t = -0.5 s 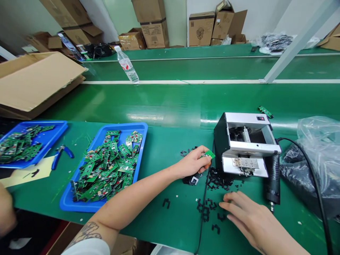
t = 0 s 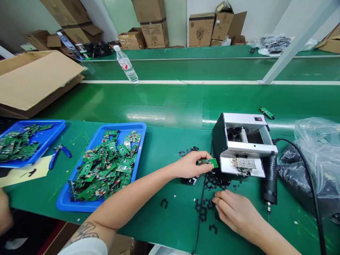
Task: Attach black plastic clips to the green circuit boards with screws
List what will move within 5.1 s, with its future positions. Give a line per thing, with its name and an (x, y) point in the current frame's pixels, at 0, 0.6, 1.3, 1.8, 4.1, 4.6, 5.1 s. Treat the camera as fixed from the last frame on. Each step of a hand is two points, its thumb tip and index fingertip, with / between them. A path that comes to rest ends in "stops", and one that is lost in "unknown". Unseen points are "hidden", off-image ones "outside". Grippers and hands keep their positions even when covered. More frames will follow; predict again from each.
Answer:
small green circuit board: (208, 163) (209, 184) (212, 183) (212, 183) (222, 166) stops
black plastic clip: hidden (228, 189) (220, 186) (220, 186) hidden hidden hidden
black electric screwdriver: (270, 181) (270, 181) (270, 181) (270, 181) hidden hidden (305, 151)
left hand: (215, 167)/(211, 167) (210, 189)/(213, 185) (210, 188)/(213, 183) (215, 186)/(213, 183) (210, 170)/(214, 172) stops
right hand: (221, 203)/(214, 203) (231, 190)/(226, 187) (222, 189)/(223, 192) (223, 188)/(224, 192) unknown

